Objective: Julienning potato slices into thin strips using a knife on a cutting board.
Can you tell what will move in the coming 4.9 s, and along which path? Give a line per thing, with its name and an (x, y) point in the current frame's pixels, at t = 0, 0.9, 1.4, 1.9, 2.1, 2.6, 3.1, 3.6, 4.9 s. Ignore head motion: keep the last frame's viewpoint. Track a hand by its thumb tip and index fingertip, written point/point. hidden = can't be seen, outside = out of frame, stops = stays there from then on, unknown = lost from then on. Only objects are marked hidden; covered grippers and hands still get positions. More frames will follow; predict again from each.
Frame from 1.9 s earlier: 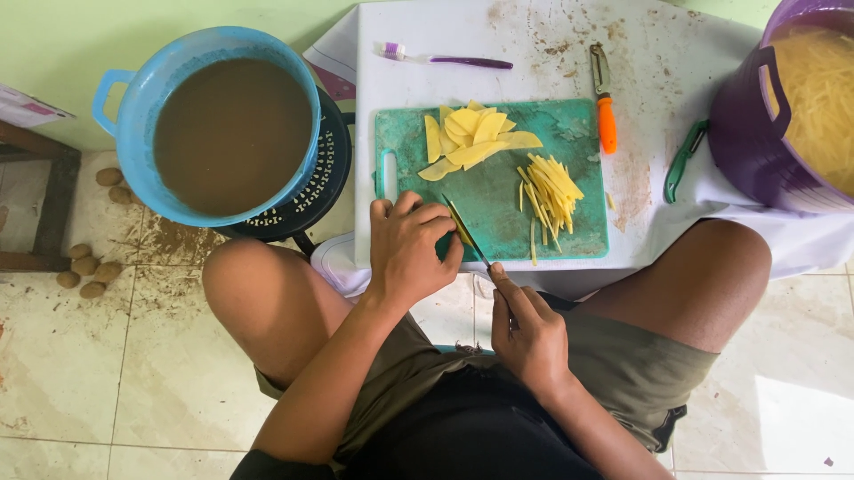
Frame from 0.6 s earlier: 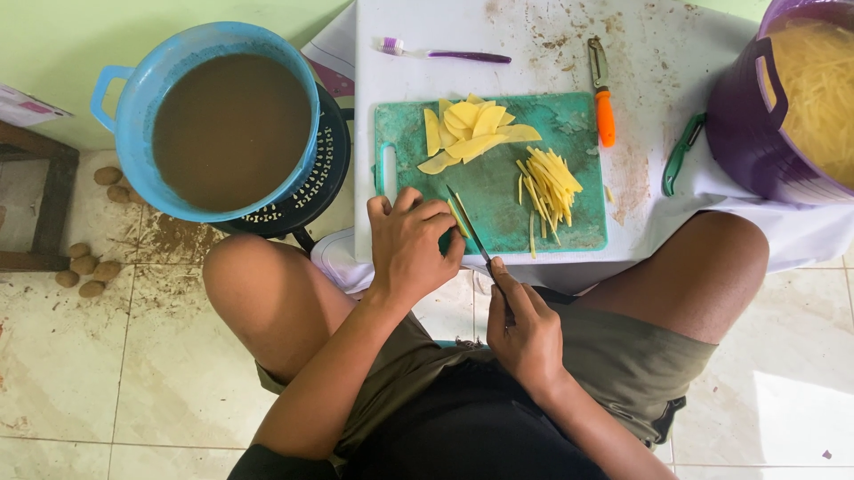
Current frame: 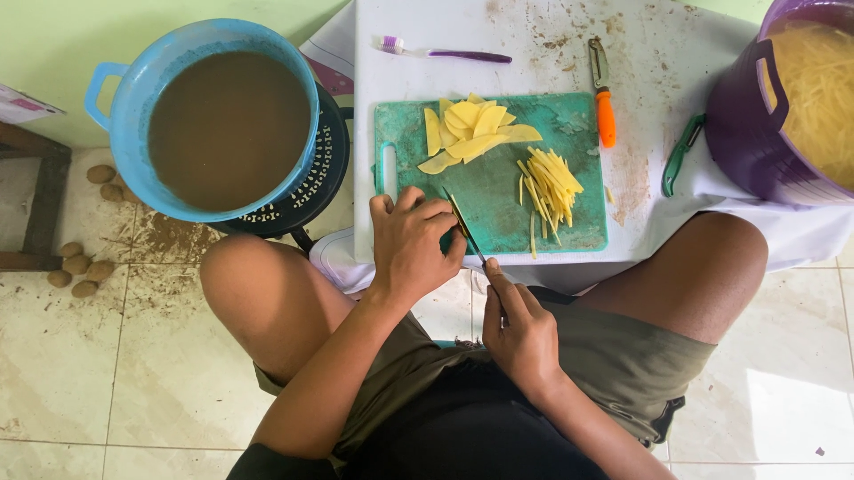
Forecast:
black-handled kitchen knife: (482, 259) (483, 249) (504, 248) (532, 253) (518, 250) (501, 250) (492, 242) (522, 265) (556, 238)
narrow potato slice: (456, 224) (458, 218) (473, 214) (473, 215) (471, 213) (467, 212) (465, 206) (469, 206) hidden
left hand: (455, 227)/(457, 224) (455, 221)/(455, 227) (458, 220)/(461, 214) (466, 213)/(469, 213) (464, 213)/(465, 208) (466, 213)/(464, 212) (466, 216)/(467, 216) (464, 216)/(464, 211) (548, 254)/(533, 201)
right hand: (496, 287)/(487, 257) (498, 276)/(490, 244) (514, 278)/(509, 251) (548, 286)/(542, 261) (535, 280)/(530, 260) (518, 282)/(509, 252) (509, 272)/(498, 243) (546, 308)/(543, 272) (571, 266)/(550, 249)

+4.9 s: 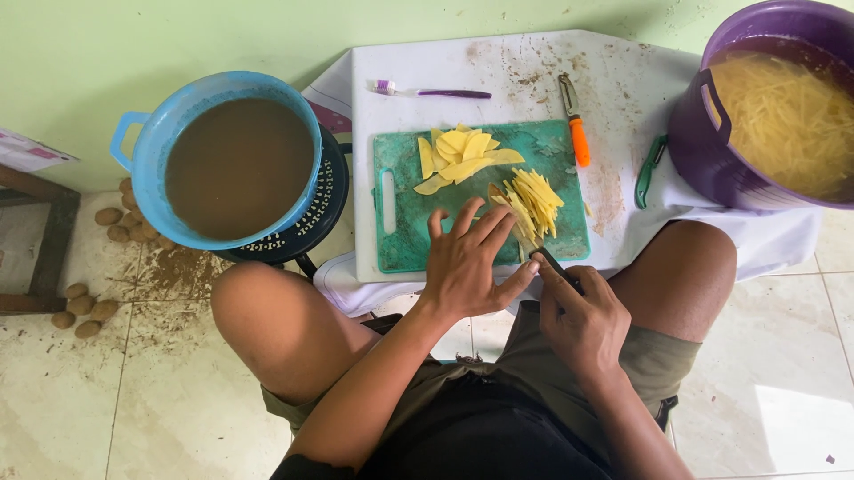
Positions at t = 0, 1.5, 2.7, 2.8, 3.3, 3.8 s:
black-handled kitchen knife: (539, 249) (587, 244) (647, 269) stops
left hand: (532, 263)/(516, 218) (527, 258)/(511, 254) (618, 250)/(586, 213) (621, 251)/(586, 214) (609, 252)/(588, 211) (603, 245)/(586, 215)
right hand: (554, 275)/(534, 259) (614, 272)/(595, 256) (674, 297)/(666, 281) stops

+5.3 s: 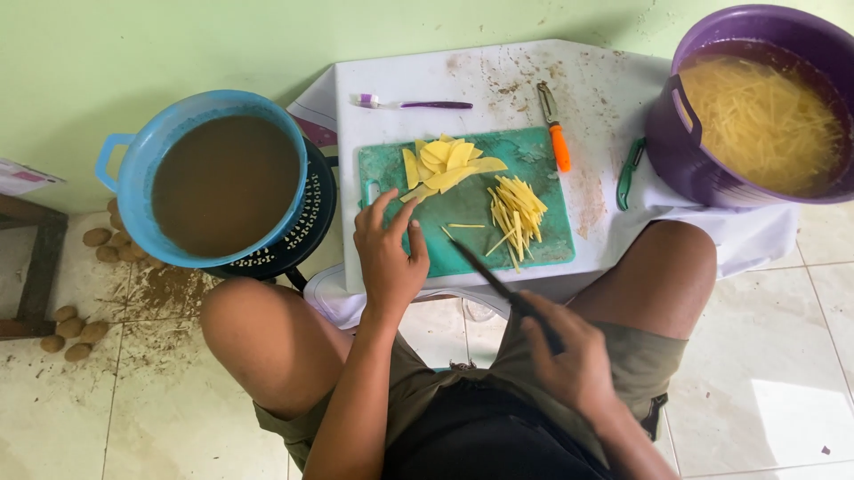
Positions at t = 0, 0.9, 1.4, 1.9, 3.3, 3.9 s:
black-handled kitchen knife: (506, 293) (549, 259) (549, 259) (479, 280) (459, 283) (476, 281)
thin potato slice: hidden hidden (421, 175) (440, 250) stops
left hand: (414, 228)/(418, 202) (447, 191)/(444, 177) (427, 187)/(435, 186) (431, 238)/(430, 223) (422, 254)/(435, 245) (426, 253)/(435, 254)
right hand: (528, 327)/(526, 295) (559, 286)/(560, 263) (560, 286)/(562, 263) (495, 307)/(490, 276) (477, 327)/(469, 285) (492, 319)/(481, 282)

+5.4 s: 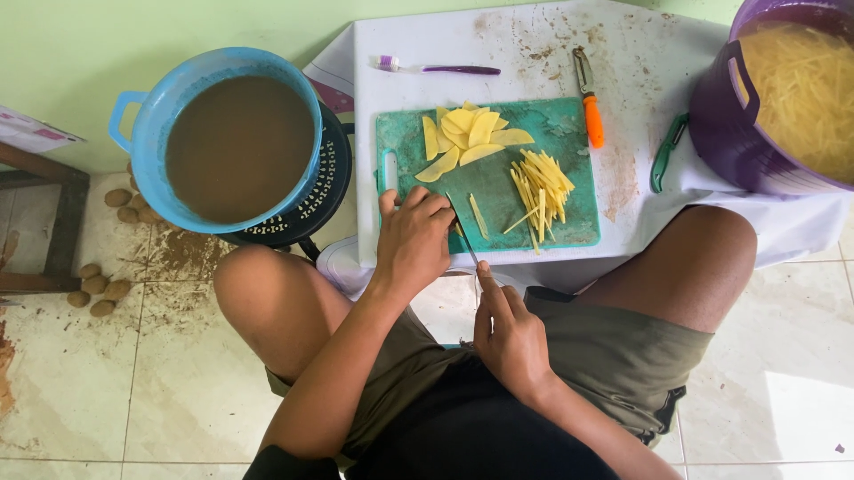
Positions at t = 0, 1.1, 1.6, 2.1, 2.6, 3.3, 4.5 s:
black-handled kitchen knife: (475, 260) (474, 260) (481, 258) (479, 262) (476, 261) (475, 260) (506, 260)
left hand: (439, 226)/(448, 226) (444, 227)/(449, 226) (445, 225)/(449, 229) (443, 222)/(448, 224) (444, 224)/(450, 223) (449, 227)/(452, 222) (428, 206)/(427, 196)
right hand: (490, 304)/(485, 263) (488, 298)/(478, 259) (493, 296)/(487, 259) (491, 297)/(482, 262) (491, 297)/(480, 259) (494, 305)/(486, 262) (522, 297)/(510, 266)

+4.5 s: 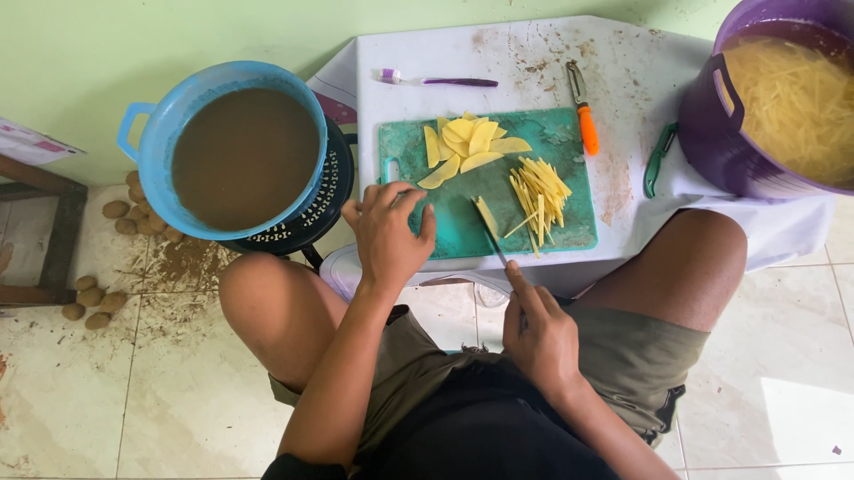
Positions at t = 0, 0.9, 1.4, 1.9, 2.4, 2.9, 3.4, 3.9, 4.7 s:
black-handled kitchen knife: (502, 257) (528, 246) (496, 258) (469, 248) (465, 242) (487, 244) (464, 245) stops
long potato slice: (439, 175) (442, 178) (448, 221) stops
small bunch of potato strips: (487, 217) (508, 208) stops
left hand: (427, 206)/(426, 197) (438, 187)/(438, 184) (445, 209)/(450, 191) (436, 219)/(442, 213) (437, 221)/(441, 218) (442, 215)/(442, 220) (438, 214)/(440, 220) stops
right hand: (518, 293)/(506, 263) (539, 284)/(534, 253) (511, 293)/(504, 260) (485, 284)/(473, 248) (479, 279)/(466, 242) (500, 282)/(492, 243) (480, 285)/(468, 246) stops

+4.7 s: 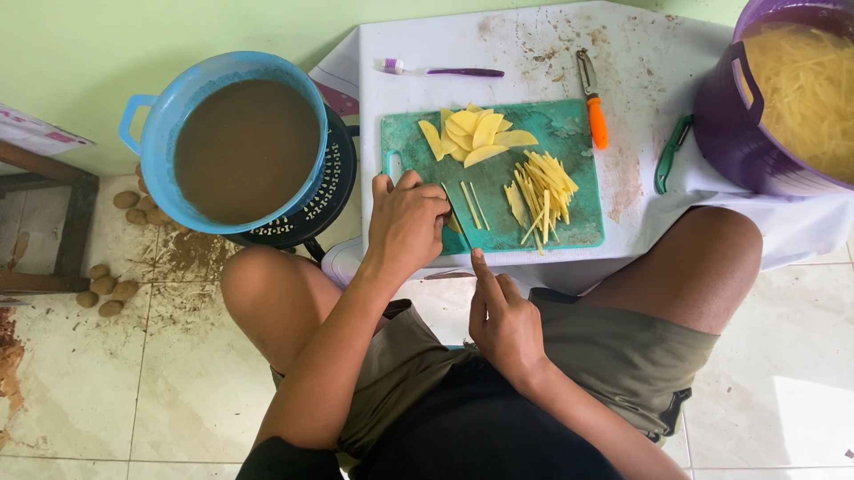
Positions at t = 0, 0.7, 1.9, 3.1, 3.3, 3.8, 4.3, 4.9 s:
black-handled kitchen knife: (471, 248) (467, 243) (474, 243) (468, 241) (479, 241) (468, 248) (464, 243) (500, 256)
right hand: (485, 287)/(473, 247) (481, 284)/(470, 245) (487, 283)/(476, 243) (481, 277)/(470, 240) (490, 277)/(482, 239) (484, 286)/(474, 248) (480, 280)/(467, 243) (518, 290)/(505, 254)

